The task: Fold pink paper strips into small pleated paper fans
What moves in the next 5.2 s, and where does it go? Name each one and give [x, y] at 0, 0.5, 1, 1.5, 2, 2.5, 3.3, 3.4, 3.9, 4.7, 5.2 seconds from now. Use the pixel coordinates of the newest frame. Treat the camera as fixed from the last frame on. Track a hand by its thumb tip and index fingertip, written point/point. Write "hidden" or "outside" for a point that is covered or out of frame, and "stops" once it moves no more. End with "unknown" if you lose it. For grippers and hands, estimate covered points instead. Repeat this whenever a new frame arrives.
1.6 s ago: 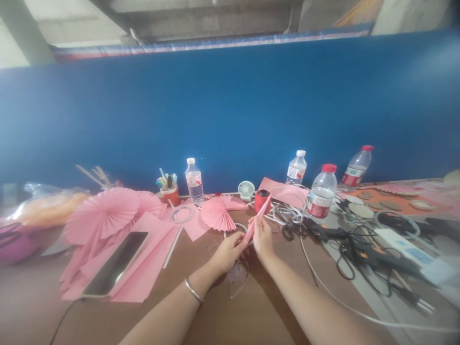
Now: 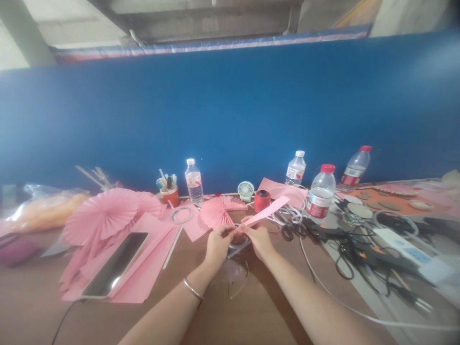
pink paper strip: [264, 213] [268, 219] [265, 215] [266, 214] [265, 210] [262, 210] [259, 213] [259, 213] [254, 214] [248, 214] [253, 220]
left hand: [237, 232]/[238, 229] [234, 233]/[234, 232] [236, 231]/[235, 229] [236, 231]/[234, 227] [235, 233]/[236, 230] [235, 233]/[237, 231] [238, 234]/[240, 229] [239, 234]/[240, 228] [238, 229]/[238, 223] [239, 227]/[237, 220] [236, 234]/[236, 228]
right hand: [241, 225]/[243, 223] [235, 230]/[236, 228] [238, 229]/[237, 229] [238, 231]/[237, 230] [238, 230]/[238, 231] [238, 230]/[237, 232] [242, 224]/[245, 230] [242, 224]/[243, 230] [244, 222]/[243, 220] [222, 253]/[229, 241] [242, 229]/[240, 228]

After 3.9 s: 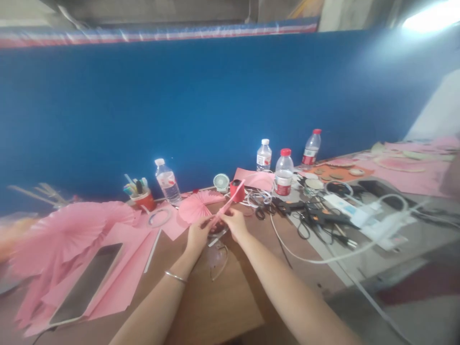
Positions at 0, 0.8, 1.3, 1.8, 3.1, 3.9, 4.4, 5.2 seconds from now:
pink paper strip: [228, 204] [222, 206] [227, 210] [235, 206] [226, 216] [226, 216] [226, 216] [222, 226]
left hand: [214, 221]/[214, 216] [215, 219]/[213, 213] [213, 226]/[213, 220] [212, 227]/[215, 222] [210, 229]/[213, 223] [213, 230]/[217, 222] [211, 230]/[215, 221] [215, 230]/[217, 226]
right hand: [219, 213]/[219, 212] [200, 246]/[206, 234] [217, 220]/[217, 220] [221, 219]/[222, 220] [229, 211]/[232, 210] [227, 214]/[231, 213] [230, 211]/[233, 210] [222, 218]/[224, 222]

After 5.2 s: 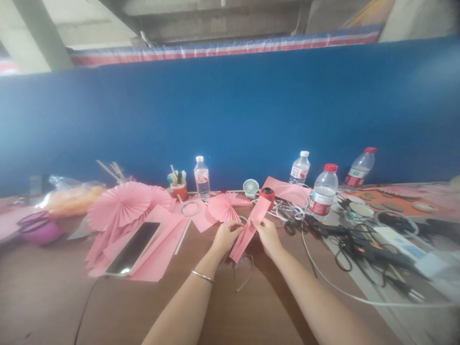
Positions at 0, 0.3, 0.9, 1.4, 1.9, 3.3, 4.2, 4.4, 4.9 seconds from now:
pink paper strip: [250, 228] [249, 233] [253, 234] [254, 232] [255, 226] [253, 214] [232, 219] [233, 226] [246, 232]
left hand: [244, 230]/[245, 227] [246, 229]/[245, 228] [250, 239]/[256, 233] [249, 241]/[255, 234] [245, 240]/[252, 233] [232, 224]/[230, 221] [236, 221]/[236, 221] [238, 227]/[239, 228] [247, 230]/[252, 240]
right hand: [252, 220]/[253, 225] [250, 222]/[254, 231] [265, 212]/[265, 219] [265, 212]/[266, 215] [279, 208]/[266, 210] [273, 211]/[274, 208] [239, 235]/[243, 237] [248, 222]/[247, 221] [252, 220]/[251, 219]

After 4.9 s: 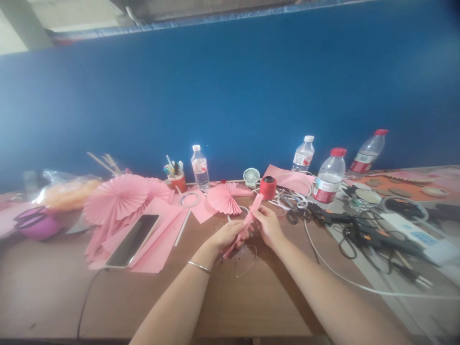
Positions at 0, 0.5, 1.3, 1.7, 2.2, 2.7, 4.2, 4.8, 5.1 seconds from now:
pink paper strip: [246, 222] [249, 237] [245, 261] [239, 257] [240, 250] [252, 230] [244, 215] [251, 240] [248, 239]
left hand: [247, 221]/[252, 231] [253, 233]/[256, 242] [250, 222]/[248, 215] [249, 220]/[250, 213] [258, 234]/[255, 211] [258, 235]/[259, 218] [220, 218]/[230, 213] [228, 240]/[232, 241] [226, 239]/[230, 240]
right hand: [252, 210]/[250, 209] [260, 203]/[256, 206] [251, 211]/[250, 212] [252, 210]/[251, 211] [257, 208]/[257, 210] [270, 201]/[271, 202] [271, 201]/[276, 194] [240, 238]/[243, 244] [235, 238]/[234, 242]

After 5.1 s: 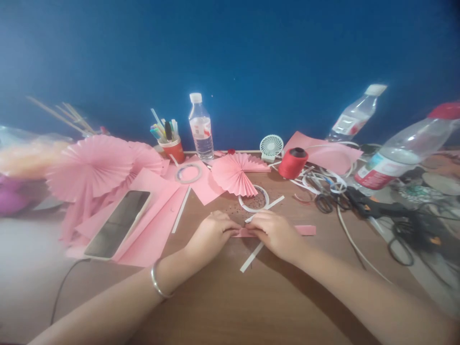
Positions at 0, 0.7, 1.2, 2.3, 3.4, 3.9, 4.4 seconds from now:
pink paper strip: [267, 232] [265, 230] [264, 230] [244, 230] [241, 227] [246, 233] [246, 235]
left hand: [238, 230]/[242, 231] [246, 265]/[250, 246] [244, 264]/[248, 245] [236, 266]/[247, 242] [237, 261]/[243, 237] [228, 248]/[234, 247] [230, 248]/[236, 246]

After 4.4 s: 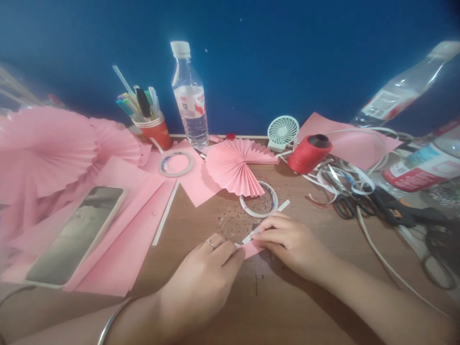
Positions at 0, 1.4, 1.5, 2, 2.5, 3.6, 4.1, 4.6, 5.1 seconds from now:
pink paper strip: [250, 249] [256, 247] [256, 249] [249, 253] [232, 257] [246, 252] stops
left hand: [228, 267]/[236, 263] [231, 269]/[249, 251] [231, 270]/[249, 254] [234, 268]/[240, 259] [191, 281]/[202, 256] [226, 267]/[234, 265] [225, 257]/[236, 259] [224, 256]/[234, 257] [228, 266]/[237, 266]
right hand: [259, 239]/[253, 245] [282, 235]/[292, 236] [285, 234]/[292, 236] [267, 237]/[284, 257] [261, 242]/[284, 260] [255, 261]/[251, 263] [257, 249]/[255, 255] [258, 242]/[265, 251] [258, 248]/[262, 253]

